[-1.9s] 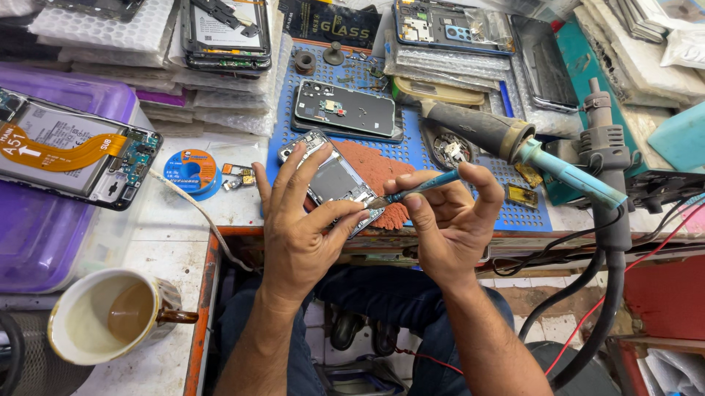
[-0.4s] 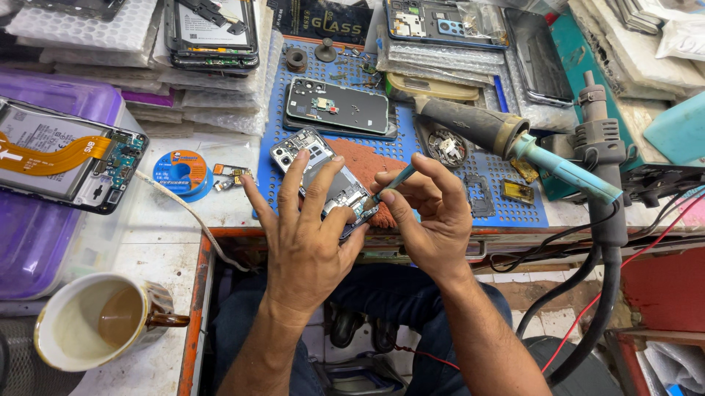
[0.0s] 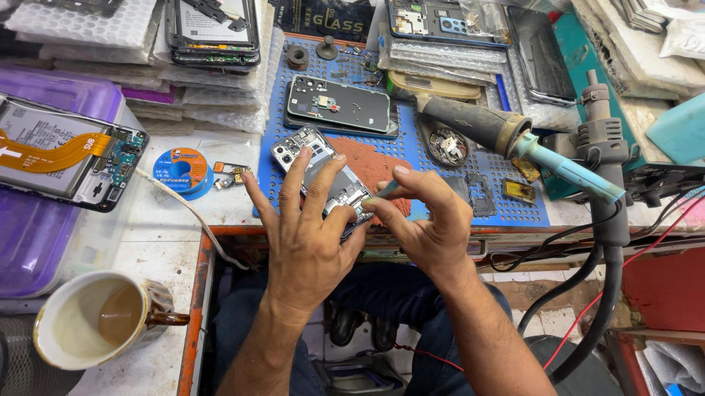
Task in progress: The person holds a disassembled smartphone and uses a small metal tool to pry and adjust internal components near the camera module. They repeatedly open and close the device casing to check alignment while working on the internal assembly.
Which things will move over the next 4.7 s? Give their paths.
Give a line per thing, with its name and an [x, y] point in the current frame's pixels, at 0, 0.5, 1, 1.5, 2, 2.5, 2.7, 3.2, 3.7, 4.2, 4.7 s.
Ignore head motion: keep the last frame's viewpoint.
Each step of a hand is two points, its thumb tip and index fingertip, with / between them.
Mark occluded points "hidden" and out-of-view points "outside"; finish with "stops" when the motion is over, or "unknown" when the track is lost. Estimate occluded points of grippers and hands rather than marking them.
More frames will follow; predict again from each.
blue precision screwdriver: [386, 191] [381, 181] [383, 180] [379, 180] [380, 184] [430, 139] [442, 146] [422, 193] [414, 192] [403, 170] [395, 182]
left hand: [369, 222]/[351, 223] [364, 224]/[349, 223] [369, 221]/[352, 219] [370, 222]/[348, 222] [371, 224]/[350, 221] [382, 229]/[358, 203] [378, 218]/[362, 189] [367, 212]/[355, 209] [368, 216]/[356, 214] [375, 237]/[353, 188] [364, 230]/[340, 218]
right hand: [373, 204]/[400, 167] [375, 200]/[398, 160] [373, 201]/[398, 158] [373, 201]/[391, 158] [381, 196]/[403, 157] [424, 145]/[465, 117] [431, 156]/[481, 126] [410, 203]/[460, 176] [400, 207]/[448, 179] [397, 183]/[428, 145] [381, 192]/[416, 162]

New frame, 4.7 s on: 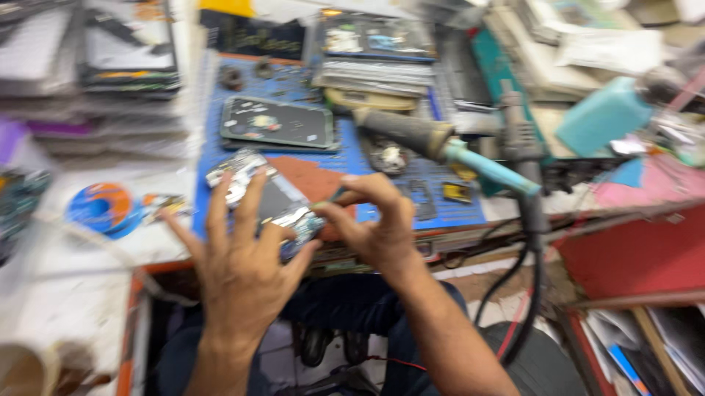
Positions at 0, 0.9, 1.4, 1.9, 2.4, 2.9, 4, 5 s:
opened smartphone with exposed internals: [268, 198] [263, 195] [261, 194] [256, 195] [252, 195] [252, 199] [249, 194] [261, 191]
blue precision screwdriver: [334, 197] [329, 188] [326, 183] [326, 186] [198, 225] [36, 275] [76, 268] [76, 268]
right hand: [323, 207]/[349, 176] [303, 220]/[308, 187] [315, 200]/[330, 163] [323, 200]/[346, 162] [120, 335]/[78, 328] [61, 334]/outside [300, 207]/[301, 192] [306, 245]/[297, 241]

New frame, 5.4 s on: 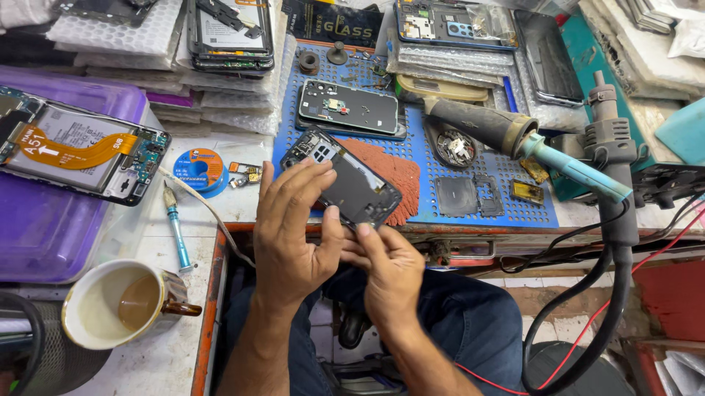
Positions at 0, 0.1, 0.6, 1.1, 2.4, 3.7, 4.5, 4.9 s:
opened smartphone with exposed internals: [342, 181] [368, 187] [394, 260] [390, 257] [398, 259] [417, 270] [427, 267] [432, 270]
small black speaker cover: [378, 207] [418, 201] [401, 218] [397, 224] [406, 228] [427, 235] [438, 243] [442, 244]
left hand: [333, 208]/[330, 172] [351, 221]/[339, 184] [384, 213]/[394, 205] [370, 224]/[389, 211] [385, 230]/[391, 211] [405, 242]/[414, 216] [417, 258]/[429, 242] [421, 261]/[434, 244]
right hand: [371, 227]/[359, 225] [413, 228]/[401, 221] [420, 217]/[408, 224] [429, 217]/[413, 204] [404, 227]/[403, 220] [434, 233]/[429, 224] [450, 244]/[442, 232] [454, 245]/[446, 233]

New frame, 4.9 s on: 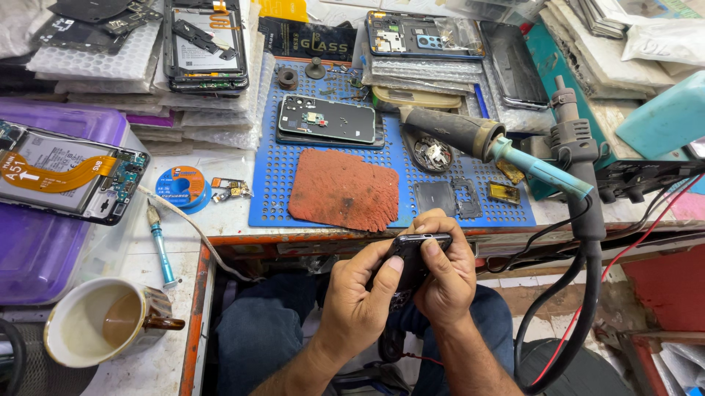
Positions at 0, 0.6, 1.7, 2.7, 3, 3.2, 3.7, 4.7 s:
opened smartphone with exposed internals: [410, 270] [412, 272] [402, 263] [403, 264] [404, 264] [404, 264] [403, 275] [343, 198]
small black speaker cover: [419, 244] [422, 251] [413, 237] [414, 239] [414, 238] [414, 239] [415, 244] [392, 199]
left hand: [398, 261]/[411, 244] [399, 263]/[412, 259] [404, 271]/[386, 210] [405, 271]/[391, 213] [405, 272]/[392, 213] [404, 272]/[392, 213] [400, 274]/[388, 212] [340, 220]/[268, 158]
right hand: [430, 244]/[423, 233] [432, 251]/[426, 241] [408, 250]/[407, 227] [408, 252]/[406, 228] [407, 252]/[406, 229] [408, 252]/[406, 229] [407, 251]/[401, 230] [388, 176]/[389, 162]

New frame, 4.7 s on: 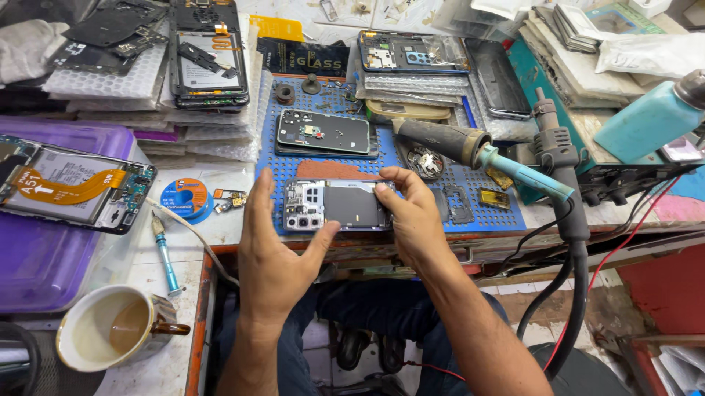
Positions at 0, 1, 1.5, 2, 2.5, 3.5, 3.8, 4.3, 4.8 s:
opened smartphone with exposed internals: [337, 206] [326, 201] [333, 200] [341, 194] [328, 188] [325, 186] [329, 188] stops
blue precision screwdriver: hidden [141, 252] [197, 207] [362, 112] [393, 155] [376, 171] [390, 151] [378, 161] [377, 155]
small black speaker cover: [383, 206] [359, 199] [368, 197] [375, 191] [368, 185] [365, 181] [368, 184] stops
left hand: [334, 226]/[265, 169] [334, 229]/[289, 174] [344, 226]/[295, 172] [340, 174]/[318, 135] [350, 191]/[331, 171] [347, 191]/[345, 186] [365, 212]/[349, 195] stops
right hand: [380, 184]/[380, 171] [176, 297]/[154, 290] [213, 224]/[211, 188] [367, 108]/[387, 82] [406, 162]/[436, 139] [378, 190]/[406, 166] [395, 171]/[420, 136] [382, 177]/[403, 144] [373, 179]/[392, 143]

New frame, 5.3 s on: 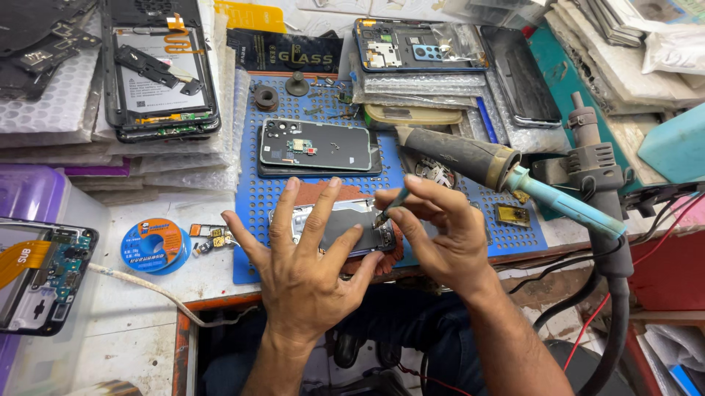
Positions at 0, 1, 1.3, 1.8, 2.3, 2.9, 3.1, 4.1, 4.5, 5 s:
blue precision screwdriver: [394, 205] [395, 202] [396, 195] [360, 126] [392, 194] [404, 218] [402, 218] [393, 173] stops
left hand: [378, 255]/[360, 235] [379, 255]/[359, 235] [379, 258]/[358, 233] [346, 228]/[318, 205] [344, 226]/[336, 220] [352, 238]/[335, 240] [354, 238]/[334, 240] [344, 250]/[337, 214] stops
right hand: [390, 215]/[421, 179] [388, 221]/[414, 183] [393, 199]/[420, 160] [360, 130]/[388, 96] [392, 202]/[432, 165] [400, 227]/[447, 196] [399, 229]/[443, 198] [391, 181]/[416, 141] [390, 181]/[415, 140] [381, 184]/[407, 143]

